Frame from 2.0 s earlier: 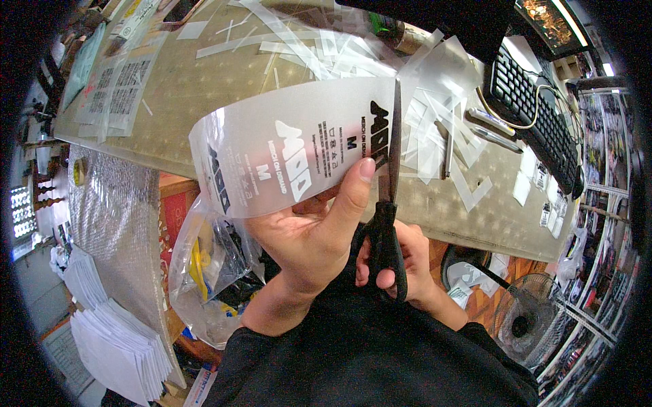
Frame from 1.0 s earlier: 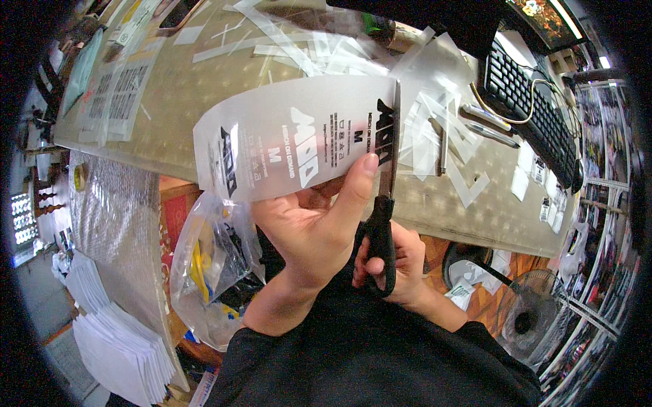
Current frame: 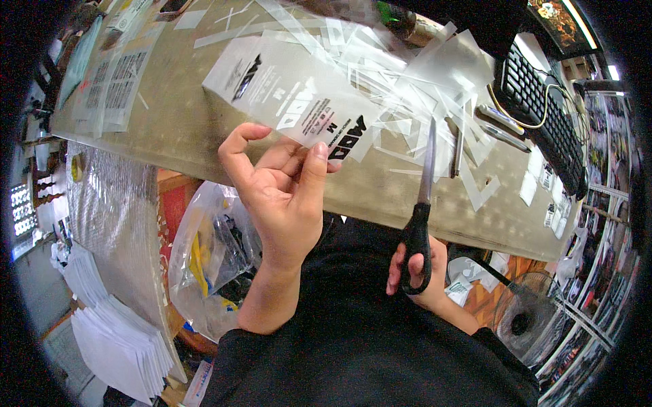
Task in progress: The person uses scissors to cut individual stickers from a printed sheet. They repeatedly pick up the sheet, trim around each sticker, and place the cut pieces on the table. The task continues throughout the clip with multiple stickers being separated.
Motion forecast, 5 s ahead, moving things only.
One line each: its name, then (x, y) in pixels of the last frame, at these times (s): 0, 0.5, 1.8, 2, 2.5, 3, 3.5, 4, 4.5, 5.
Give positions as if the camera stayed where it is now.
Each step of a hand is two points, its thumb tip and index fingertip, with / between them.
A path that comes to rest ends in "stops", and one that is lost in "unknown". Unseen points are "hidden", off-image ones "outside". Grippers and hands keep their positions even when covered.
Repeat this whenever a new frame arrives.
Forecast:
black-handled scissors: (422, 208) (418, 209) (347, 235) (346, 231) (345, 227) (347, 227) (350, 228) (342, 214) stops
translucent printed sticker strip: (285, 97) (223, 92) (273, 119) stops
left hand: (320, 147)/(267, 126) (208, 135)/(203, 123) (295, 202)/(299, 191) (294, 203)/(299, 193) (294, 203)/(302, 194) (296, 203)/(302, 194) stops
right hand: (417, 263)/(398, 257) (405, 265)/(396, 259) (337, 286)/(347, 281) (334, 285)/(346, 278) (331, 282)/(345, 275) (332, 280)/(347, 277) (332, 279)/(352, 282) (325, 269)/(342, 272) stops

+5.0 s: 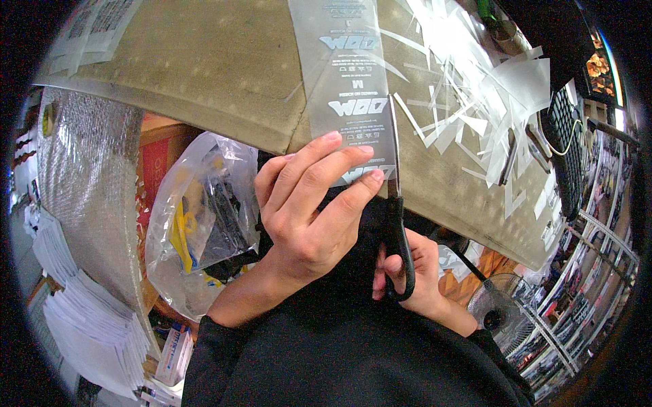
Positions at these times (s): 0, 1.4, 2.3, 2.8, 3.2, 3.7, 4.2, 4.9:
black-handled scissors: (396, 200) (396, 175) (397, 164) (420, 213) (442, 231) (461, 227) (466, 223) (455, 223)
translucent printed sticker strip: (346, 74) (343, 85) (345, 96) (344, 156) (408, 159) (451, 172) (455, 171) (461, 170)
left hand: (360, 183)/(373, 179) (357, 198)/(364, 193) (350, 211)/(366, 204) (351, 227)/(281, 45) (421, 207)/(417, 109) (447, 230)/(475, 158) unknown
right hand: (375, 262)/(383, 264) (377, 238)/(375, 243) (375, 227)/(364, 220) (391, 299)/(404, 275) (433, 315)/(420, 282) (466, 306)/(435, 278) (465, 305)/(437, 273) (442, 301)/(433, 275)

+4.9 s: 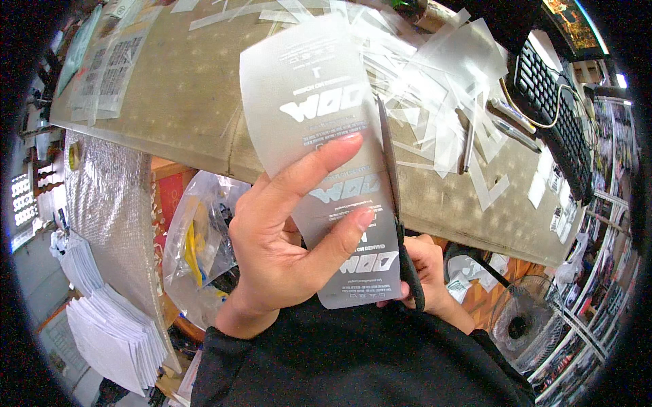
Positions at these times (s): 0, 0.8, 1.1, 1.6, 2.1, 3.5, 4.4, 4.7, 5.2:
black-handled scissors: (399, 219) (404, 216) (409, 215) (417, 203) (470, 177) (594, 113) (579, 117) (583, 122) hidden
translucent printed sticker strip: (328, 158) (339, 161) (345, 160) (356, 158) (371, 129) (555, 100) (543, 105) (527, 105) (605, 75)
left hand: (361, 211)/(346, 140) (370, 218)/(359, 150) (371, 223)/(367, 150) (378, 223)/(377, 151) (351, 200)/(382, 133) (332, 234)/(326, 221) (350, 212)/(347, 192) (362, 205)/(367, 183) (405, 249)/(440, 274)
right hand: (381, 299)/(388, 275) (381, 291)/(389, 273) (378, 289)/(389, 275) (394, 275)/(390, 263) (454, 249)/(425, 231) (571, 108)/(567, 113) (557, 113)/(553, 116) (559, 114)/(558, 115) unknown

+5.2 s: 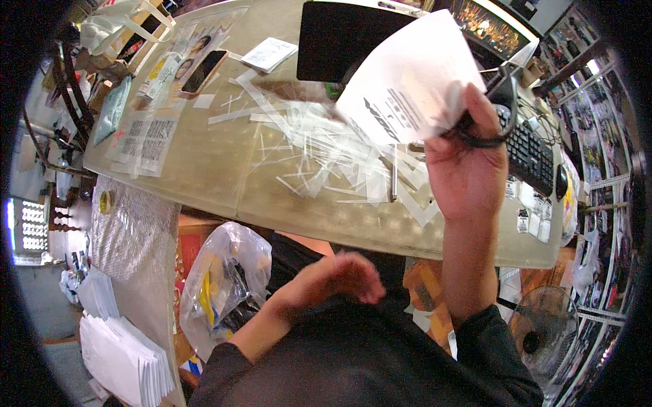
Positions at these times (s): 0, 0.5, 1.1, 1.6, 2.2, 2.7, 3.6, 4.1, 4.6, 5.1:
black-handled scissors: (499, 92) (522, 124) (525, 136) (435, 159) (358, 249) (357, 250) (357, 254) (357, 257) (356, 257) (359, 250)
translucent printed sticker strip: (407, 86) (476, 174) (455, 248) (253, 153) (311, 166) (314, 168) (315, 170) (314, 171) (315, 173) (322, 180)
left hand: (338, 252)/(380, 275) (345, 165)/(398, 190) (386, 195)/(404, 211) (269, 214)/(254, 194) (326, 214)/(314, 184) (331, 219)/(318, 188) (331, 221)/(318, 191) (331, 222)/(317, 191) (331, 224)/(317, 193) (336, 233)/(323, 202)
right hand: (494, 110)/(474, 85) (519, 168)/(496, 130) (519, 179)/(507, 186) (425, 203)/(415, 205) (359, 280)/(355, 284) (349, 285)/(355, 283) (345, 292)/(355, 289) (343, 295)/(355, 293) (342, 293)/(356, 295) (343, 286)/(359, 292)

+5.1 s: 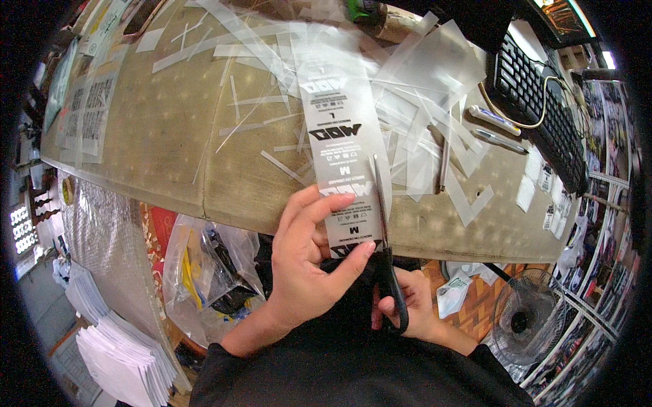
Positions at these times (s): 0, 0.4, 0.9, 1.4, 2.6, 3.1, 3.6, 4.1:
black-handled scissors: (386, 250) (386, 256) (398, 268) (401, 268) (406, 250) (409, 246) (420, 240) (426, 223)
translucent printed sticker strip: (343, 155) (341, 162) (356, 183) (366, 194) (377, 198) (381, 203) (392, 209) (398, 214)
left hand: (365, 241)/(346, 194) (367, 257)/(341, 193) (361, 218)/(331, 137) (371, 232)/(339, 148) (377, 246)/(357, 166) (382, 251)/(360, 171) (386, 260)/(374, 184) (388, 273)/(384, 202)
right hand: (366, 305)/(383, 305) (367, 309)/(383, 306) (381, 328)/(388, 307) (378, 329)/(387, 310) (376, 313)/(392, 301) (376, 310)/(389, 299) (385, 309)/(399, 291) (394, 289)/(400, 276)

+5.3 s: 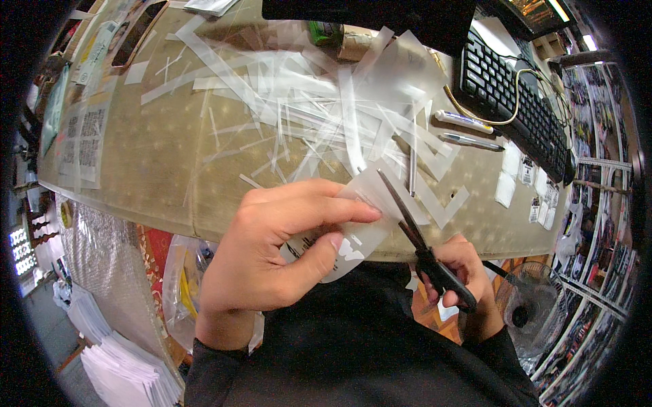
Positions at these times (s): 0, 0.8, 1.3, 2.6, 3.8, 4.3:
black-handled scissors: (424, 250) (424, 249) (423, 242) (504, 189) (374, 299) (366, 280)
translucent printed sticker strip: (336, 242) (337, 249) (335, 248) (371, 229) (400, 221) (399, 228)
left hand: (331, 235)/(365, 211) (335, 239)/(371, 215) (334, 241)/(371, 211) (378, 219)/(386, 138) (351, 240)/(338, 224) (353, 249)/(339, 232)
right hand: (438, 306)/(437, 283) (437, 306)/(446, 280) (429, 300)/(447, 278) (433, 233)/(444, 217) (385, 348)/(366, 328) (359, 335)/(358, 315)

